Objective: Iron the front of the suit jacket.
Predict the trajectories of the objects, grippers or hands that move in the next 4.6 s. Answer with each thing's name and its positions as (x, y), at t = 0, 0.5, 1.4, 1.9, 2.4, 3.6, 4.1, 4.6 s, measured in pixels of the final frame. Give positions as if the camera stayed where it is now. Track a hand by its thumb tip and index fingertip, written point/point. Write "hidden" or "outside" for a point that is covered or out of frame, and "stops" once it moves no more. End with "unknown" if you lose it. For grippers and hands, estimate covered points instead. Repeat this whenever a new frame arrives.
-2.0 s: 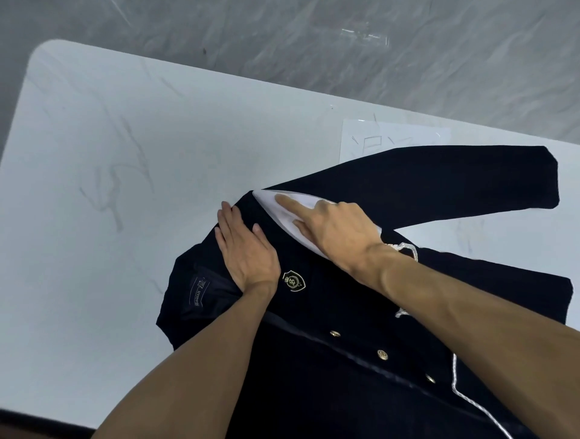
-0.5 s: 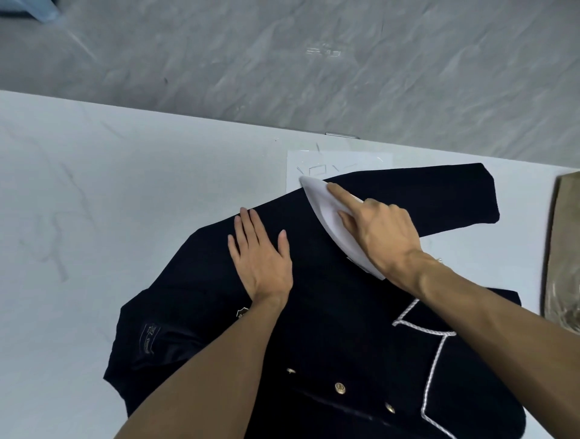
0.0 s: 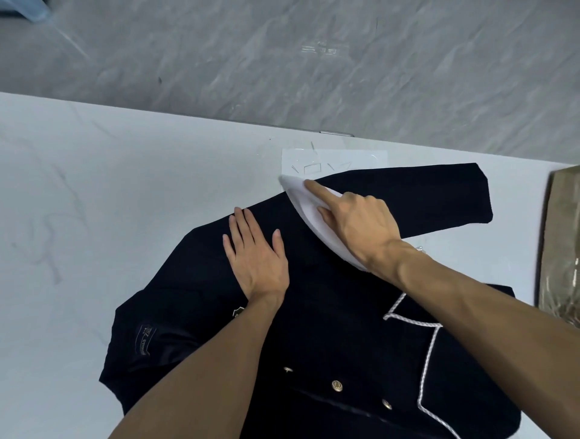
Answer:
white corded iron: (331, 222) (355, 213) (386, 212) (388, 212) (373, 212) (443, 204) (446, 202) (495, 188)
left hand: (270, 230)/(239, 214) (271, 231)/(247, 211) (327, 215)/(306, 188) (325, 215)/(309, 188) (328, 212)/(304, 190) (331, 213)/(319, 186) (396, 201)/(382, 170) (400, 202)/(383, 170)
right hand: (331, 201)/(313, 172) (353, 193)/(341, 162) (390, 189)/(376, 161) (390, 189)/(374, 156) (375, 191)/(361, 160) (457, 182)/(443, 154) (464, 186)/(447, 152) (505, 167)/(498, 136)

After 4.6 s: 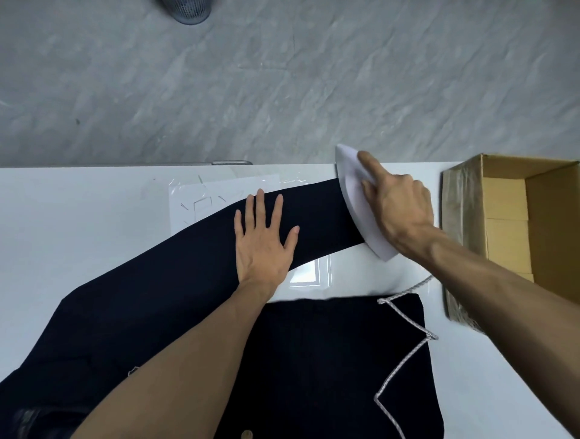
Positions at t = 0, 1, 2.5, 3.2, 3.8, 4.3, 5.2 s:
white corded iron: (372, 201) (325, 221) (347, 241) (276, 282) (355, 243) (492, 331) outside
left hand: (292, 224)/(273, 194) (279, 222)/(262, 196) (276, 221)/(255, 195) (232, 284)/(196, 254) (232, 282)/(193, 256) (288, 331)/(280, 306) (457, 431)/outside
right hand: (375, 179)/(364, 149) (327, 202)/(312, 169) (359, 219)/(344, 184) (277, 258)/(261, 226) (364, 215)/(360, 185) (523, 304)/(502, 329) outside

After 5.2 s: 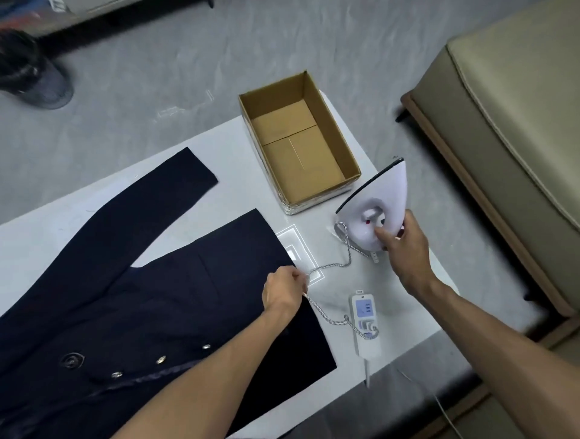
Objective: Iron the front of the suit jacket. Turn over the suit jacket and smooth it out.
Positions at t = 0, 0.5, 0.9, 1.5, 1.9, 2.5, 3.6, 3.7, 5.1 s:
navy suit jacket: (140, 348) (140, 348) (140, 348) (140, 348) (140, 348) (157, 367) hidden hidden hidden
left hand: (297, 279)/(307, 285) (309, 283)/(313, 287) (309, 280)/(318, 280) (296, 275)/(301, 274) (194, 292)/(199, 288) outside unknown
right hand: (378, 229)/(385, 224) (381, 228)/(391, 226) (381, 231)/(387, 230) (372, 255)/(391, 250) (233, 267)/(220, 266) (9, 354)/outside unknown

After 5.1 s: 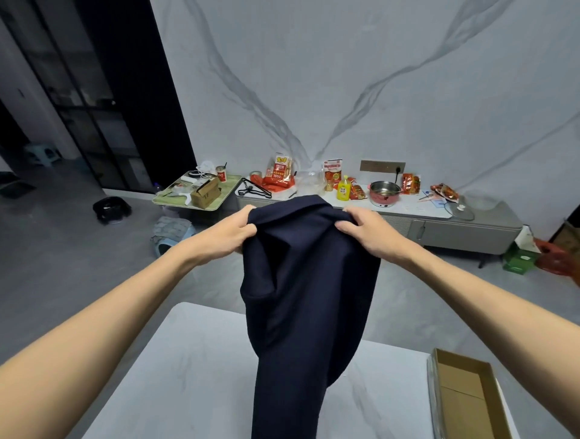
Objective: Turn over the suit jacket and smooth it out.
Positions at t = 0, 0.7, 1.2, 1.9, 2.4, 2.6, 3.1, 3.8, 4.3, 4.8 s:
navy suit jacket: (304, 299) (293, 275) (288, 303) (363, 333) (299, 434) outside (275, 437) (301, 430) (304, 430) (307, 428)
left hand: (255, 228)/(272, 221) (245, 216)/(250, 219) (254, 241)/(237, 241) (326, 302)/(320, 287) (233, 424)/(237, 405) outside/(199, 438) (233, 394)/(220, 375) (292, 391)/(279, 361) (315, 377)/(311, 363) (315, 366)/(310, 356)
right hand: (335, 222)/(340, 227) (324, 200)/(330, 193) (336, 200)/(328, 193) (377, 234)/(361, 222) (259, 336)/(254, 340) (226, 374)/(224, 376) (310, 376)/(329, 367) (347, 355)/(366, 357) (370, 383)/(369, 382) (376, 379)/(383, 369)

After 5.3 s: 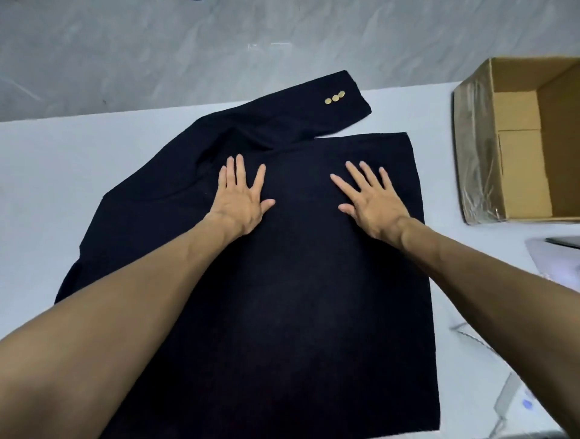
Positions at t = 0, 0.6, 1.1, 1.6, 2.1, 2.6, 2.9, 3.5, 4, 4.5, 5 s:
navy suit jacket: (267, 272) (261, 279) (265, 287) (272, 295) (273, 300) (275, 296) (275, 290) (250, 306) (253, 302) (260, 307) (268, 285)
left hand: (270, 197)/(259, 165) (231, 396)/(212, 405) outside/(251, 419) (249, 429)/(252, 406) (268, 422)/(236, 400) (202, 414)/(147, 427) (149, 428)/(170, 418) (118, 430)/(131, 403) outside/(162, 413) outside (175, 362)/(141, 333)
right hand: (342, 207)/(342, 176) (414, 388)/(440, 395) (443, 426)/(436, 420) (446, 398)/(442, 383) (445, 388)/(444, 393) (293, 407)/(282, 370) (262, 419)/(243, 370) (196, 438)/(170, 392) (265, 427)/(207, 412) outside/(187, 398) (253, 339)/(254, 303)

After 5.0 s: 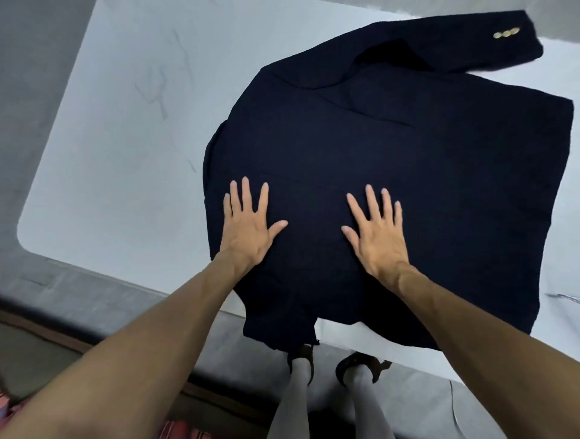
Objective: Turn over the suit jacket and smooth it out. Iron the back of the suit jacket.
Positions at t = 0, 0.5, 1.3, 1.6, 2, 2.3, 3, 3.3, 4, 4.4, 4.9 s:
white corded iron: outside outside outside outside outside outside outside outside (294, 131) (267, 146) (264, 151)
left hand: (281, 219)/(258, 187) (325, 150)/(307, 117) (398, 110)/(377, 75) (398, 113)/(379, 76) (516, 152)/(511, 124) (578, 222)/(570, 194) (536, 214)/(523, 201) (429, 173)/(427, 165) (246, 123)/(236, 101) (211, 127)/(207, 116) (214, 134)/(210, 121)
right hand: (353, 227)/(361, 199) (391, 145)/(403, 121) (452, 118)/(469, 92) (471, 117)/(488, 94) outside outside outside outside (284, 85)/(273, 57) (250, 106)/(248, 79) (248, 115)/(237, 85)

